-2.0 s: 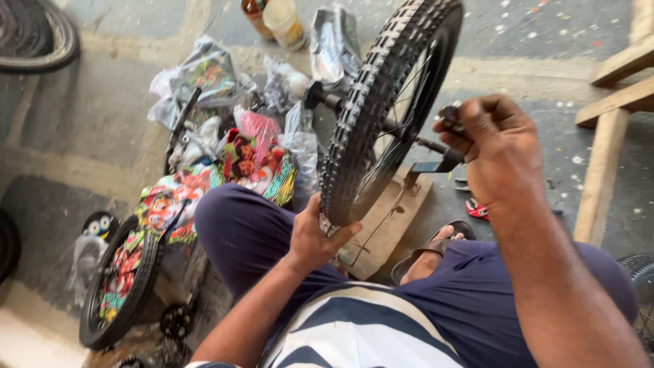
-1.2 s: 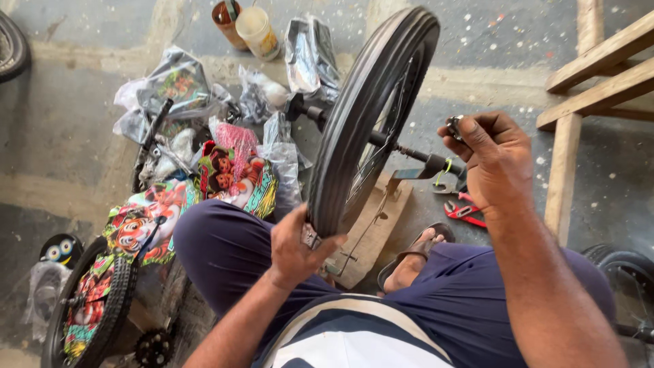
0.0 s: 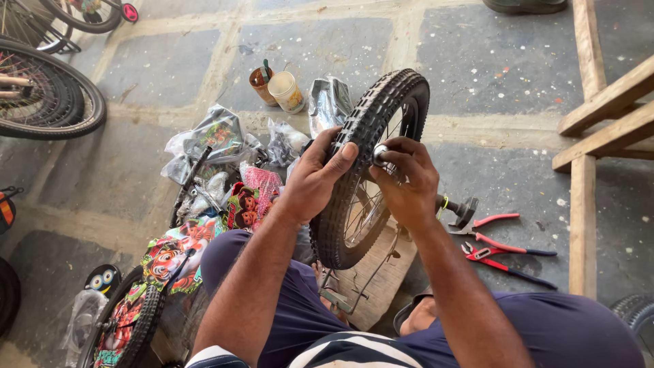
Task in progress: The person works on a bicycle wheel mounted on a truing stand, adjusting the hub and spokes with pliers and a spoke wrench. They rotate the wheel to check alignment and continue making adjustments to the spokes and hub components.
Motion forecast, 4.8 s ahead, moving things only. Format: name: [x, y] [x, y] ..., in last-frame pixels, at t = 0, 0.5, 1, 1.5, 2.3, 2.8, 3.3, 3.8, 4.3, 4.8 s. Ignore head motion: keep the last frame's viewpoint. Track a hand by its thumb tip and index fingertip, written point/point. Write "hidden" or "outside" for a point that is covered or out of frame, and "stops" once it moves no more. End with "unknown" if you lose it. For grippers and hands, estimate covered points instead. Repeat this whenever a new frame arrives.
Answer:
small black spoked bicycle wheel: [368, 169] [366, 169] [367, 169] [344, 173] [381, 168] [386, 166] [377, 130] [358, 123] [381, 117] [402, 126]
small round metal spoke wrench: [381, 154] [373, 162] hidden hidden [496, 173] [481, 172] [491, 120] [464, 138] [484, 136] [475, 151]
black truing stand with wooden base: [386, 264] [386, 264] [386, 264] [386, 264] [386, 264] [387, 252] [411, 256] [388, 242] [397, 220] [391, 218]
left hand: [349, 147]/[353, 135] [346, 148]/[349, 132] [348, 149]/[350, 129] [337, 156]/[342, 133] [391, 198]/[355, 127] [373, 168]/[355, 112] [316, 139]/[300, 112] [303, 143]/[292, 124] [334, 189]/[320, 170] [339, 195]/[330, 174]
right hand: [373, 169]/[382, 156] [367, 174]/[377, 160] [376, 159]/[367, 147] [355, 159]/[368, 154] [484, 171]/[496, 177] [494, 161]/[482, 168] [508, 112]/[495, 114] [460, 129]/[458, 135] [490, 127]/[482, 133] [487, 149]/[474, 161]

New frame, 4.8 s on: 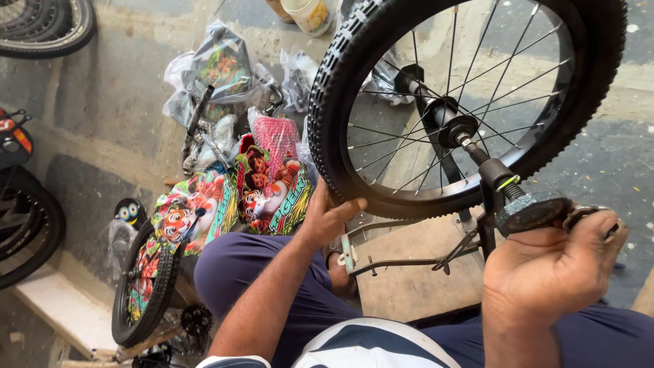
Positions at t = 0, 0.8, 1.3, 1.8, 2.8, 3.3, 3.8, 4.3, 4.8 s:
small black spoked bicycle wheel: [455, 107] [399, 136] [374, 144] [378, 144] [381, 141] [389, 141] [386, 143] [383, 140] [380, 145]
small round metal spoke wrench: [585, 217] [393, 227] [341, 184] [347, 185] [354, 187] [351, 185] [348, 184] [346, 182] [355, 189]
black truing stand with wooden base: [429, 250] [400, 278] stops
left hand: [362, 203]/[350, 169] [329, 150]/[295, 86] [325, 162]/[301, 92] [327, 165]/[298, 92] [327, 166]/[303, 91] [331, 160]/[302, 89] [329, 161]/[296, 89] [329, 165]/[296, 92] [330, 167]/[297, 94]
right hand: [608, 222]/[577, 228] [404, 235]/[404, 227] [343, 197]/[339, 183] [349, 195]/[341, 175] [352, 199]/[352, 184] [365, 189]/[346, 167] [366, 189]/[354, 175] [353, 197]/[350, 189] [358, 206]/[350, 177]

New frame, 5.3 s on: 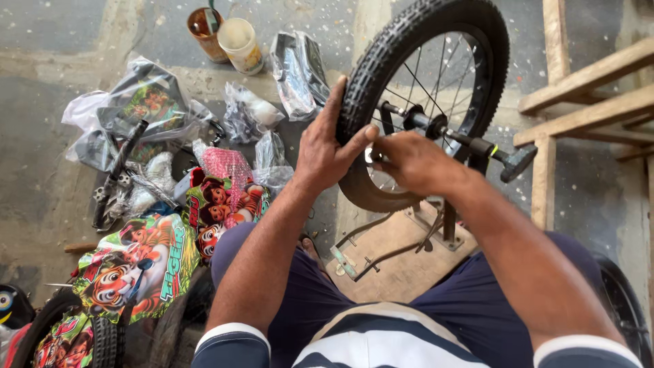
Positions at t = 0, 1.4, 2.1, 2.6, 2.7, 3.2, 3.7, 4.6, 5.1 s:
small round metal spoke wrench: [374, 155] [372, 169] [373, 138] [373, 142] [371, 144] [372, 146] [370, 145] [370, 164] [368, 119]
left hand: [374, 130]/[339, 77] [368, 111]/[340, 66] [371, 113]/[341, 69] [371, 117]/[342, 70] [370, 115]/[340, 70] [371, 117]/[341, 71] [371, 117]/[341, 71] [371, 102]/[341, 61] [362, 112]/[331, 72]
right hand: [379, 167]/[369, 149] [377, 183]/[375, 170] [371, 146]/[365, 132] [373, 139]/[370, 139] [369, 150]/[363, 138] [371, 166]/[370, 138] [372, 158]/[362, 143] [371, 168]/[372, 160] [369, 127]/[366, 112]

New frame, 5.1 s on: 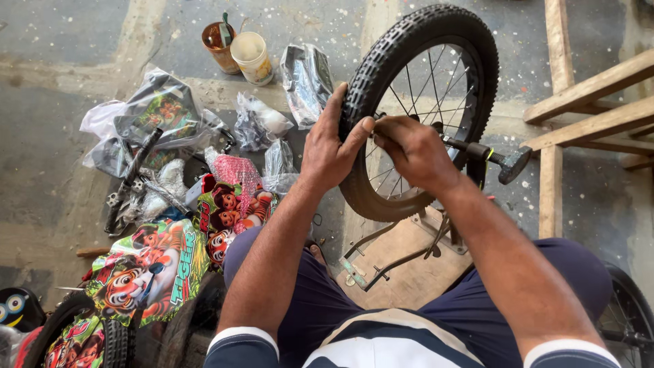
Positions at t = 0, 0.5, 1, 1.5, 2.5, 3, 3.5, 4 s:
small round metal spoke wrench: [376, 131] hidden hidden hidden [381, 135] [380, 143] [375, 170] [386, 136]
left hand: [370, 124]/[341, 86] [376, 127]/[347, 88] [373, 127]/[343, 87] [374, 128]/[343, 89] [376, 126]/[345, 87] [374, 121]/[347, 89] [371, 121]/[343, 85] [371, 141]/[347, 102]
right hand: [376, 138]/[374, 124] [373, 137]/[373, 127] [370, 132]/[373, 131] [371, 136]/[373, 126] [375, 132]/[373, 132] [377, 155]/[382, 128] [381, 176]/[375, 172] [391, 135]/[384, 121]

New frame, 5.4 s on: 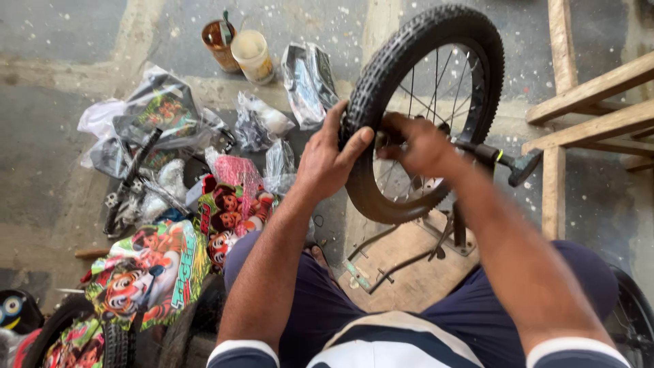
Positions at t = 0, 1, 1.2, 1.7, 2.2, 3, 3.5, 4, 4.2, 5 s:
small black spoked bicycle wheel: [422, 114] [425, 118] [419, 127] [412, 128] [416, 121] [413, 120] [415, 120] stops
small round metal spoke wrench: [381, 140] [383, 144] [380, 146] [374, 168] [394, 141] [381, 132] [380, 137] [383, 136] [379, 144] [380, 141]
left hand: [368, 135]/[346, 103] [370, 138]/[346, 106] [367, 141]/[342, 111] [362, 120]/[340, 91] [367, 122]/[343, 88] [364, 123]/[342, 88] [368, 122]/[343, 89] [374, 129]/[348, 94] stops
right hand: [379, 154]/[378, 130] [383, 141]/[384, 131] [385, 164]/[382, 142] [371, 185]/[364, 157] [392, 155]/[397, 137] [387, 132]/[377, 118] [378, 149]/[380, 131] [382, 149]/[382, 127] [377, 133]/[383, 125] [377, 150]/[379, 129]

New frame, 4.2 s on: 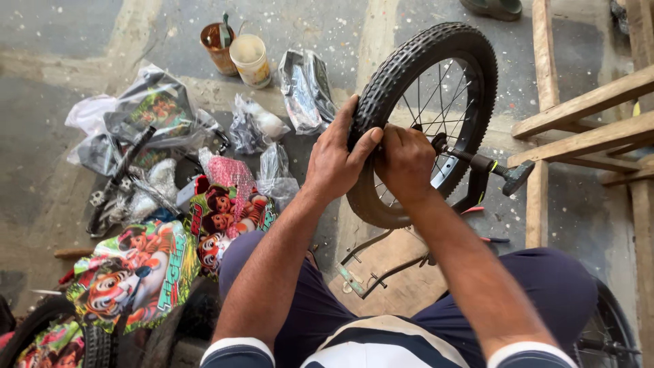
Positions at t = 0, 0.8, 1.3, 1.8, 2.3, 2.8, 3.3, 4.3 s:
small black spoked bicycle wheel: [422, 125] [418, 127] [421, 122] [413, 123] [410, 125] [413, 122] [410, 131] [412, 123]
small round metal spoke wrench: [378, 147] [378, 144] [383, 136] [374, 166] [370, 149] [373, 149] [369, 152] [372, 130]
left hand: [377, 133]/[351, 97] [374, 131]/[347, 96] [374, 129]/[348, 95] [366, 132]/[340, 104] [363, 133]/[339, 101] [366, 136]/[342, 104] [364, 141]/[339, 111] [365, 134]/[339, 99]
right hand: [376, 136]/[382, 129] [376, 153]/[377, 132] [384, 153]/[386, 141] [373, 182]/[375, 167] [374, 144]/[367, 134] [372, 153]/[371, 140] [370, 164]/[357, 146] [376, 130]/[370, 123]

